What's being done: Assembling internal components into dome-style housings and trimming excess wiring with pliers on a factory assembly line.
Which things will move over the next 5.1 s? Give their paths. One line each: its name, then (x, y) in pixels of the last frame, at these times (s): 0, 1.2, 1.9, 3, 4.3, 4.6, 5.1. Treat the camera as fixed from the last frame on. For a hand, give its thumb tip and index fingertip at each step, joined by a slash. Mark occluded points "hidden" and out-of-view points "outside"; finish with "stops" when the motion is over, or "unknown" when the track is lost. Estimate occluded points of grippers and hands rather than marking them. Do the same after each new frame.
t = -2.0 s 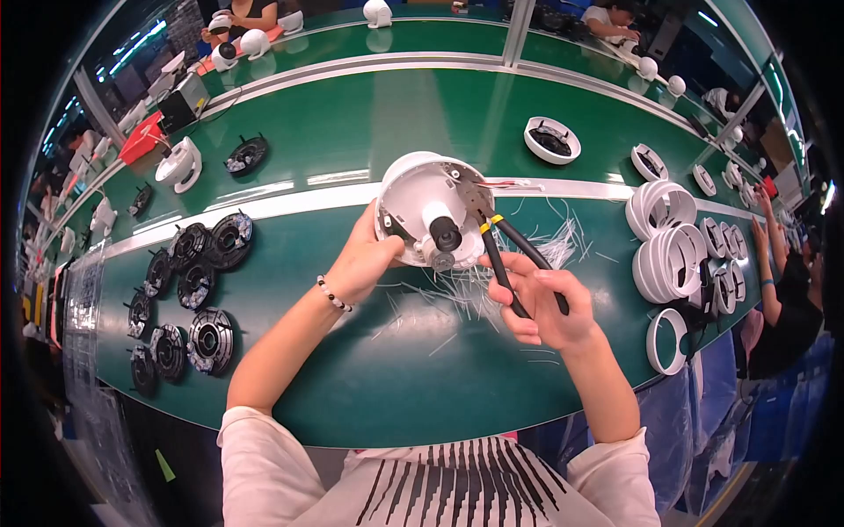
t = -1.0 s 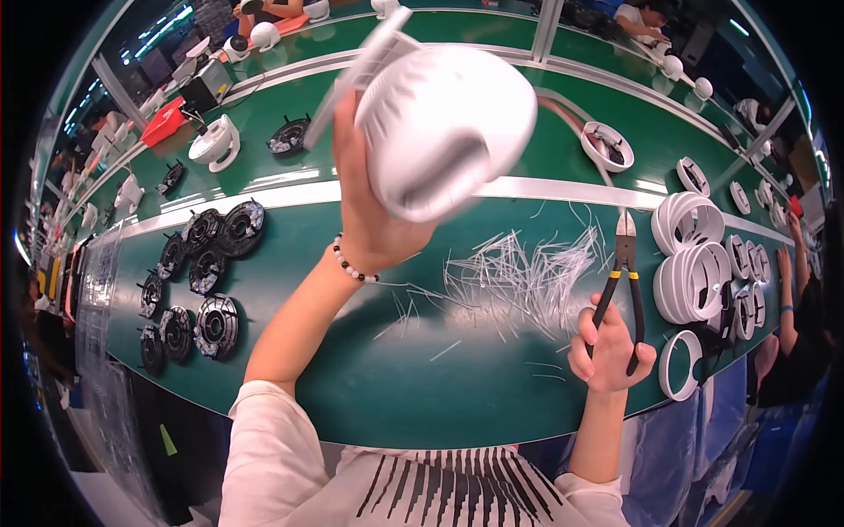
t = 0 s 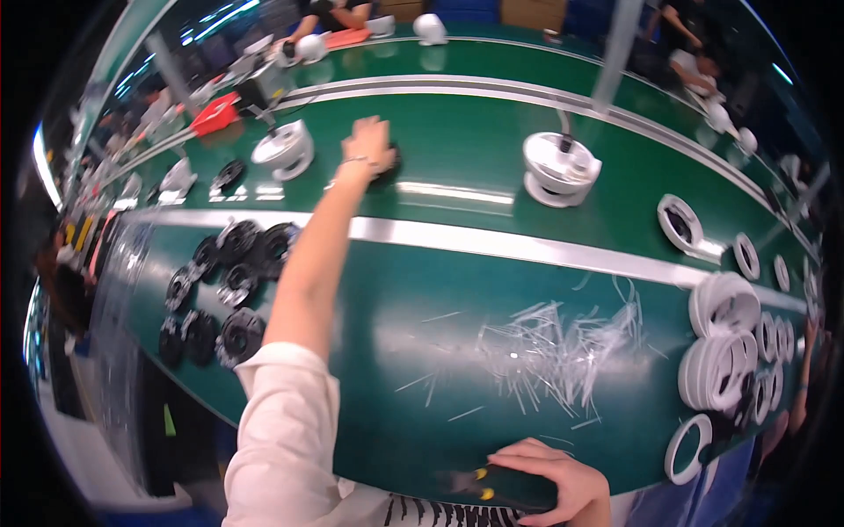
black and yellow cutting pliers: (491, 485) (412, 447) stops
black disc with circuit board: (382, 161) (473, 428) (501, 495) (399, 356) (449, 363) (443, 389) (435, 376)
white plastic ring cover: (688, 448) (691, 437) hidden (470, 460) (546, 400) (463, 391) (411, 403)
left hand: (389, 151)/(383, 124) (384, 494)/(438, 478) (289, 448)/(325, 438) (462, 305)/(416, 227) (480, 356)/(460, 277) (426, 311)/(500, 320) (428, 285)/(490, 311)
right hand: (525, 522)/(500, 458) (665, 440)/(674, 437) (667, 439)/(675, 436) (467, 497)/(476, 464) (498, 420)/(633, 338) (463, 413)/(569, 306) (425, 417)/(507, 321)

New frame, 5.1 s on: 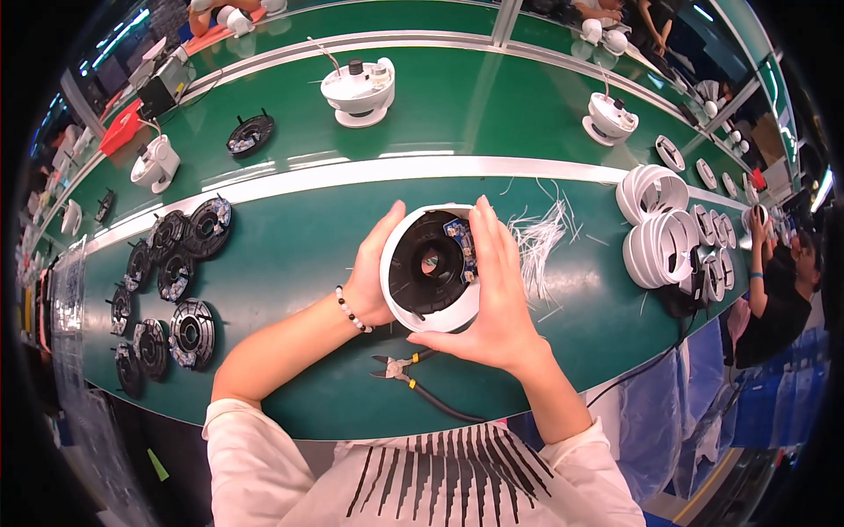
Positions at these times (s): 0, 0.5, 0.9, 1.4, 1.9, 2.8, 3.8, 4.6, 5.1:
black and yellow cutting pliers: (411, 372) (411, 372) (411, 372) (411, 372) (432, 382) (531, 188) (428, 400) (401, 386) (401, 386)
white dome housing with wires: (359, 91) (359, 91) (359, 91) (359, 91) (422, 73) (523, 235) (491, 89) (522, 97) (522, 97)
black disc with circuit board: (433, 262) (432, 278) (455, 221) (493, 112) (589, 120) stops
black disc with circuit board: (251, 134) (251, 134) (251, 134) (251, 134) (251, 134) (251, 134) (251, 134) (423, 108) (407, 117)
white plastic ring cover: (433, 269) (432, 280) (455, 222) (496, 112) (589, 121) stops
white plastic ring cover: (674, 246) (674, 246) (674, 246) (674, 246) (674, 246) (674, 246) (674, 246) (665, 250) (518, 309)
left hand: (391, 201)/(454, 216) (373, 210)/(453, 227) (425, 176)/(468, 187) (460, 92)/(464, 103) (422, 101)/(425, 96) (444, 222)/(449, 175) (469, 100)/(473, 105) (379, 107)/(366, 94) (387, 151)/(384, 125)
right hand: (418, 333)/(480, 207) (436, 349)/(471, 207) (436, 286)/(507, 200) (456, 440)/(425, 367) (488, 414)/(450, 361) (552, 243)/(565, 184) (471, 420)/(439, 378) (655, 214)/(667, 233) (551, 373)/(545, 365)

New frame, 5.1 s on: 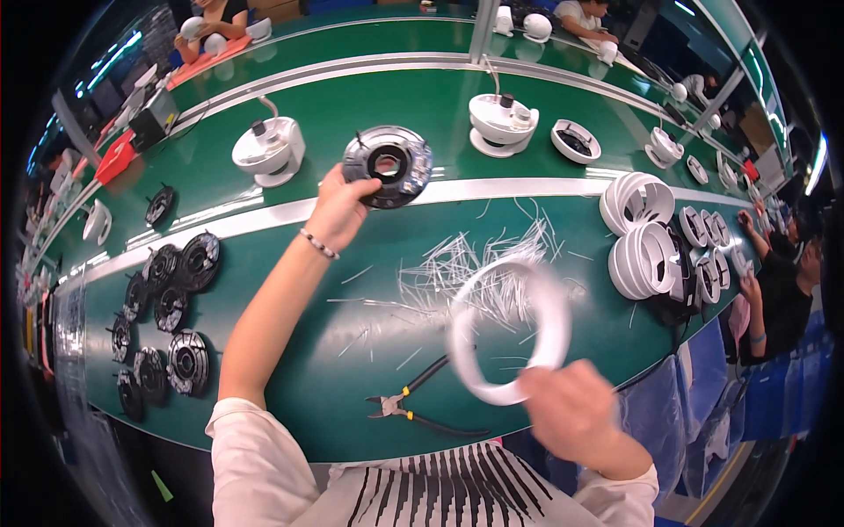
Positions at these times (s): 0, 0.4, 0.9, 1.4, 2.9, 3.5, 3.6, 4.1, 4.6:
black and yellow cutting pliers: (409, 403) (409, 403) (409, 403) (409, 403) (409, 403) (356, 415) (368, 406) (450, 390) (416, 319)
white dome housing with wires: (269, 150) (269, 150) (269, 150) (269, 150) (269, 150) (269, 150) (269, 150) (343, 128) (310, 256)
black disc with circuit board: (388, 166) (358, 195) (321, 234) (314, 303) (178, 211) (182, 193) stops
white plastic ring cover: (509, 329) (435, 372) (424, 369) (387, 276) (185, 207) (173, 198) stops
right hand: (544, 389)/(536, 383) (448, 422)/(458, 349) (423, 408)/(454, 302) (372, 315)/(457, 219) (355, 454)/(335, 372) (394, 451)/(364, 404) (398, 449)/(379, 400) (446, 468)/(418, 393) (419, 389)/(384, 335)

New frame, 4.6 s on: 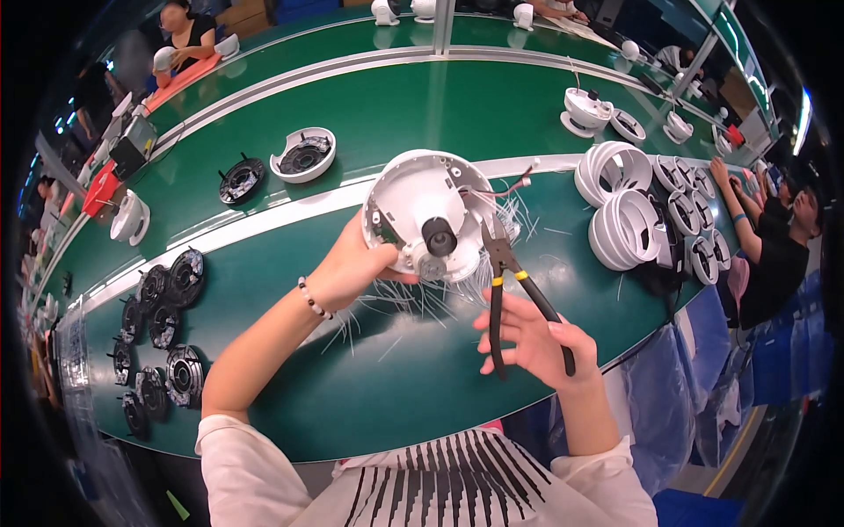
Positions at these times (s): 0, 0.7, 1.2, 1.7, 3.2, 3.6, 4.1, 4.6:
black and yellow cutting pliers: (509, 278) (498, 273) (514, 340) (535, 332) (385, 404) (375, 373) (363, 374) (363, 374)
white dome housing with wires: (429, 215) (415, 246) (392, 145) (499, 139) (487, 99) stops
black disc with circuit board: (241, 180) (241, 180) (241, 180) (241, 180) (346, 147) (337, 176) (308, 161) (311, 164)
white plastic ring cover: (634, 228) (634, 228) (634, 228) (634, 228) (634, 228) (634, 228) (624, 219) (618, 220)
left hand: (399, 252)/(406, 202) (384, 283)/(397, 221) (380, 187)/(371, 144) (462, 141)/(441, 84) (342, 148)/(325, 137) (324, 169)/(330, 156) (272, 161)/(293, 151) (278, 167)/(296, 155)
right hand: (556, 327)/(486, 296) (508, 329)/(472, 290) (539, 377)/(486, 340) (563, 360)/(508, 321) (410, 433)/(391, 386) (401, 413)/(388, 358) (623, 233)/(639, 226) (618, 223)/(629, 215)

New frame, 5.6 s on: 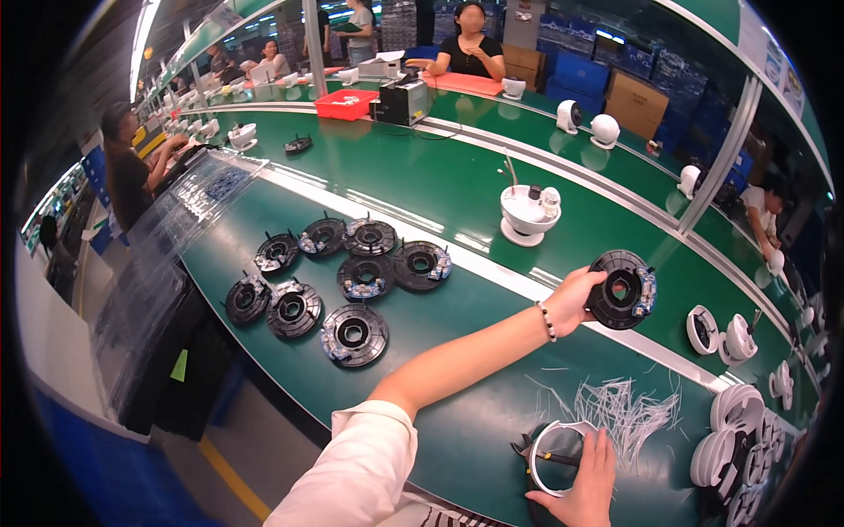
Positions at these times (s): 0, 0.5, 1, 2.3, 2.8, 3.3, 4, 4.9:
black disc with circuit board: (620, 289) (612, 295) (608, 380) (591, 400) (587, 394) (599, 382) (625, 395) (607, 388)
white plastic ring cover: (564, 458) (587, 438) (627, 389) (595, 399) (590, 394) (602, 386) (627, 400) (605, 390)
left hand: (604, 273)/(617, 271) (607, 283)/(614, 280) (613, 368)/(634, 372) (616, 348)/(641, 382) (613, 361)/(633, 376) (634, 344)/(637, 375) (651, 369)/(659, 384) (604, 357)/(623, 375)
right hand: (535, 497)/(597, 434) (563, 470)/(633, 401) (608, 415)/(678, 370) (583, 443)/(654, 370) (582, 420)/(658, 383) (632, 423)/(655, 406) (657, 423)/(679, 408) (636, 428)/(650, 414)

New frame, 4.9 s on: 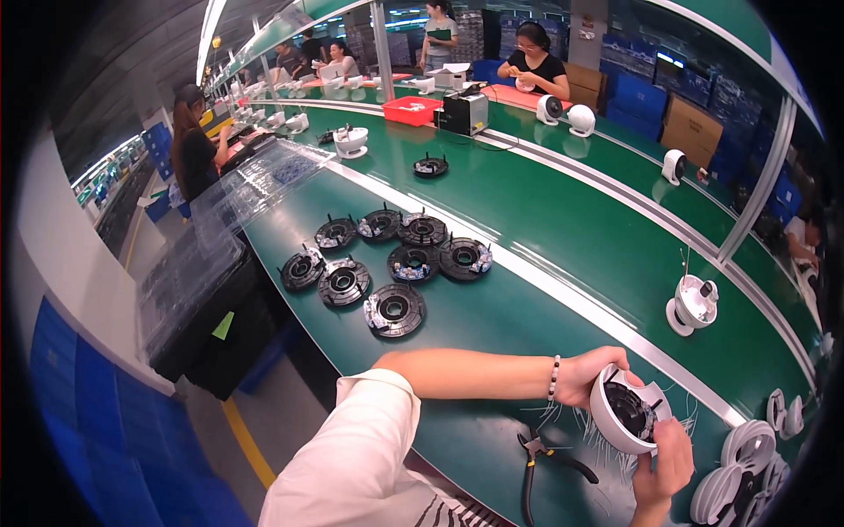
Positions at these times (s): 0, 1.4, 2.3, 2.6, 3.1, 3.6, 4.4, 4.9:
black and yellow cutting pliers: (541, 456) (538, 461) (730, 447) (714, 445) (690, 444) (689, 447) (627, 504) (584, 494)
white dome housing with wires: (694, 304) (694, 304) (730, 341) (698, 382) (673, 398) (667, 415) (702, 326) (671, 245)
black disc with circuit board: (630, 408) (587, 254) stops
white plastic ring cover: (628, 410) (588, 255) stops
left hand: (626, 365)/(643, 388) (597, 224)/(593, 207) (720, 359)/(726, 342) (681, 381)/(695, 360) (654, 390)/(680, 364) (650, 406)/(679, 385) (669, 332)/(691, 273) (643, 274)/(650, 218)
right hand: (645, 443)/(660, 428) (542, 510)/(573, 460) (706, 477)/(712, 439) (712, 480)/(691, 449) (693, 466)/(674, 461) (666, 485)/(668, 480) outside/(618, 506) outside/(578, 504)

